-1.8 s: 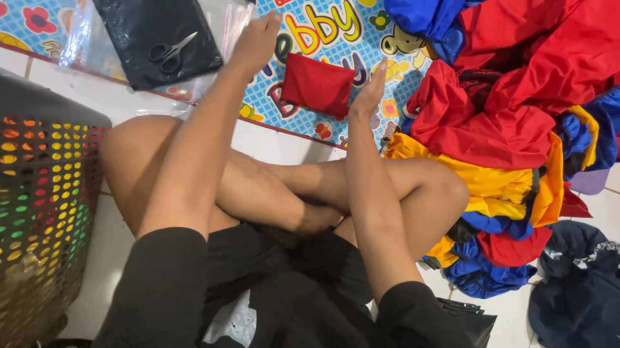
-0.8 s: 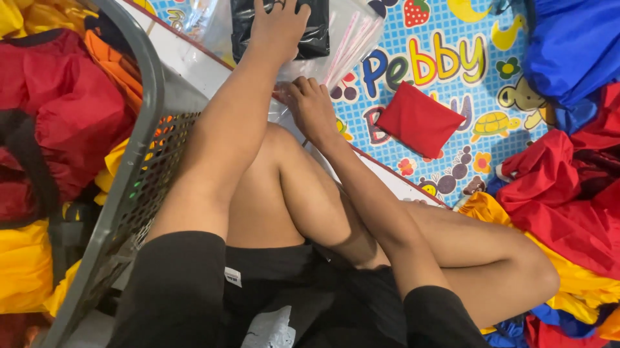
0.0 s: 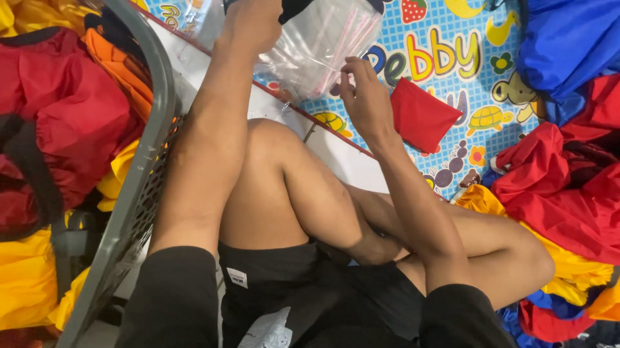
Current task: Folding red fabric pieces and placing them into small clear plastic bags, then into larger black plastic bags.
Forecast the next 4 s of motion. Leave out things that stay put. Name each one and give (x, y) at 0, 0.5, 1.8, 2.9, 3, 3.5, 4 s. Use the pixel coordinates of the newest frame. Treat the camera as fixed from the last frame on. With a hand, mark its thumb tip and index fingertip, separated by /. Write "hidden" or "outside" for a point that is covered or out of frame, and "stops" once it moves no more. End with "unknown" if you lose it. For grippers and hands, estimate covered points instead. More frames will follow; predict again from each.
small clear plastic bag: (315, 53) (398, 112) (423, 117) (480, 167) (472, 160) (484, 161) (486, 170)
stack of black plastic bags: (289, 8) (312, 32) (339, 66) stops
left hand: (273, 19)/(276, 14) (331, 61)/(333, 49) (411, 124)/(403, 127) (463, 107)/(460, 128) (461, 126)/(447, 146) (483, 201)/(478, 193) (469, 170)/(467, 167)
right hand: (340, 82)/(344, 73) (434, 156)/(436, 141) (446, 142)/(431, 140) (525, 196)/(535, 199) (514, 197)/(517, 210) (477, 192)/(480, 198) (493, 194)/(499, 201)

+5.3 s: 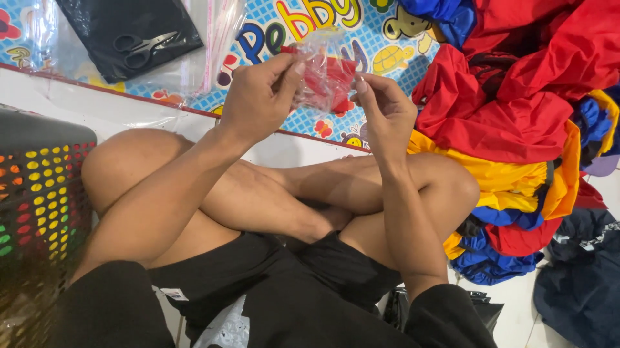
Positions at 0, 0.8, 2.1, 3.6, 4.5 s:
folded red fabric pouch: (322, 79) (322, 79) (322, 79) (339, 88) (316, 74)
small clear plastic bag: (325, 72) (330, 38) (288, 68) (229, 35) (253, 38)
left hand: (303, 71)/(305, 68) (304, 109)/(310, 78) (252, 89)/(253, 81) (258, 25)/(248, 19) (309, 94)/(319, 66)
right hand: (361, 87)/(361, 77) (371, 97)/(368, 83) (321, 98)/(314, 79) (349, 100)/(356, 79) (343, 80)/(355, 68)

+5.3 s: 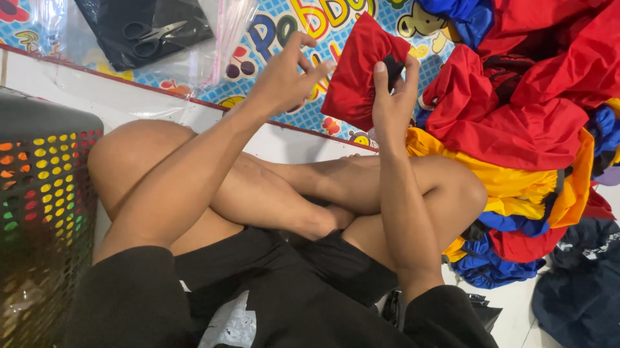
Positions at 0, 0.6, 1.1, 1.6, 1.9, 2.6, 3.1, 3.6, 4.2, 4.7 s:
folded red fabric pouch: (362, 73) (348, 101) (344, 116) (340, 105) (332, 106) (329, 90) (321, 95) (325, 75) (322, 84) (316, 94)
small clear plastic bag: (271, 34) (269, 38) (282, 64) (298, 86) (296, 98) (305, 87) (307, 83) (313, 71) (319, 74) (319, 81)
left hand: (325, 69)/(311, 38) (294, 68)/(287, 47) (298, 75)/(295, 75) (303, 99)/(299, 97) (298, 103)/(306, 82) (310, 119)/(306, 110) (306, 90)/(302, 81) (315, 88)/(317, 77) (328, 56)/(322, 61) (332, 56)/(317, 57)
right hand: (379, 70)/(395, 57) (352, 87)/(364, 70) (347, 103)/(354, 82) (344, 89)/(348, 91) (337, 90)/(344, 90) (338, 83)/(346, 89) (331, 97)/(337, 90) (330, 89)/(334, 85) (313, 97)/(316, 82) (310, 98)/(311, 81)

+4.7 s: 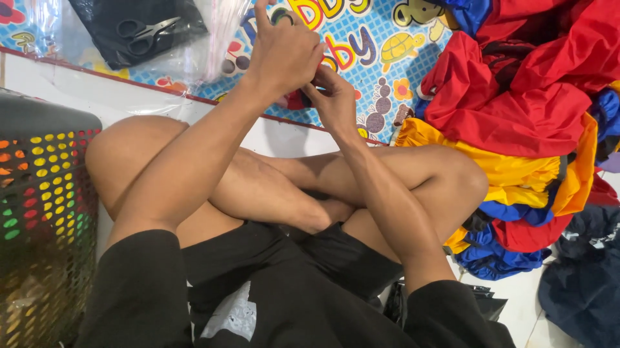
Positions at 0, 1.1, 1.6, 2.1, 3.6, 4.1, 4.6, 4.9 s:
folded red fabric pouch: (310, 82) (364, 21) (359, 19) (313, 48) (350, 23) (346, 27) (341, 29) (307, 6)
small clear plastic bag: (312, 68) (363, 30) (361, 26) (316, 48) (359, 37) (359, 43) (353, 49) (339, 29)
left hand: (324, 42)/(309, 44) (331, 45)/(334, 47) (328, 48)/(333, 43) (356, 86)/(368, 43) (338, 62)/(331, 44) (315, 36)/(322, 32) (336, 67)/(332, 50) (297, 20)/(295, 7)
right hand: (304, 87)/(304, 69) (380, 50)/(381, 40) (375, 49)/(380, 34) (319, 87)/(317, 69) (371, 51)/(373, 44) (370, 54)/(372, 51) (360, 65)/(368, 52) (360, 61)/(356, 43)

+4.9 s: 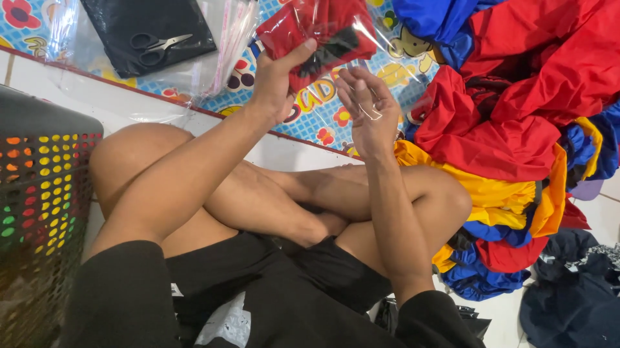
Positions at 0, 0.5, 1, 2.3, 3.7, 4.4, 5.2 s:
folded red fabric pouch: (317, 37) (319, 53) (349, 93) (332, 52) (362, 77) (335, 93) (350, 78)
small clear plastic bag: (344, 58) (324, 86) (353, 71) (335, 46) (382, 62) (324, 70) (337, 114)
left hand: (308, 48)/(306, 37) (302, 43)/(307, 48) (290, 41)/(296, 103) (284, 1)/(320, 15) (309, 27)/(339, 29) (311, 46)/(332, 90) (324, 68)/(333, 65)
right hand: (361, 86)/(358, 71) (420, 109)/(449, 68) (389, 97)/(392, 94) (377, 100)/(378, 90) (431, 77)/(425, 73) (370, 110)/(362, 118) (375, 113)/(370, 97)

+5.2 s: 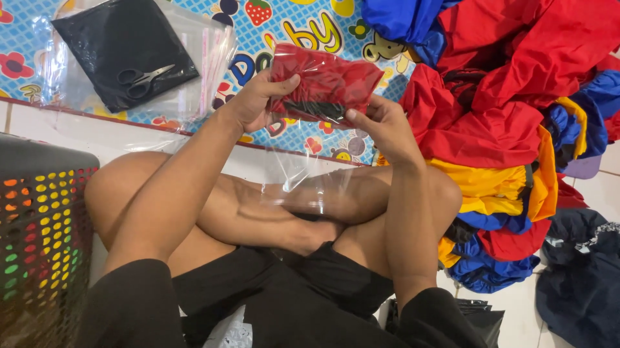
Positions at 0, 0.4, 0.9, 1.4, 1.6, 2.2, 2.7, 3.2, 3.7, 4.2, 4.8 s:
folded red fabric pouch: (324, 85) (330, 81) (335, 94) (331, 92) (323, 95) (298, 83) (298, 83) (298, 83) (298, 80) (299, 74) (306, 82)
small clear plastic bag: (316, 121) (324, 112) (332, 128) (328, 125) (320, 129) (299, 109) (296, 107) (293, 95) (298, 82) (299, 76) (308, 84)
left hand: (297, 78)/(306, 74) (305, 107)/(310, 75) (315, 117)/(316, 82) (310, 120)/(313, 91) (285, 58)/(303, 70) (263, 85)/(249, 90) (257, 95)/(248, 96) (245, 105)/(255, 106) (260, 83)/(256, 79) (295, 89)/(288, 59) (297, 84)/(292, 59)
right hand: (352, 115)/(347, 101) (354, 118)/(352, 104) (397, 80)/(376, 67) (372, 85)/(365, 81) (363, 84)/(354, 84) (346, 95)/(343, 111) (337, 111)/(338, 114) (339, 118)/(330, 116) (331, 91)/(327, 87) (299, 88)/(313, 62) (349, 59)/(337, 49)

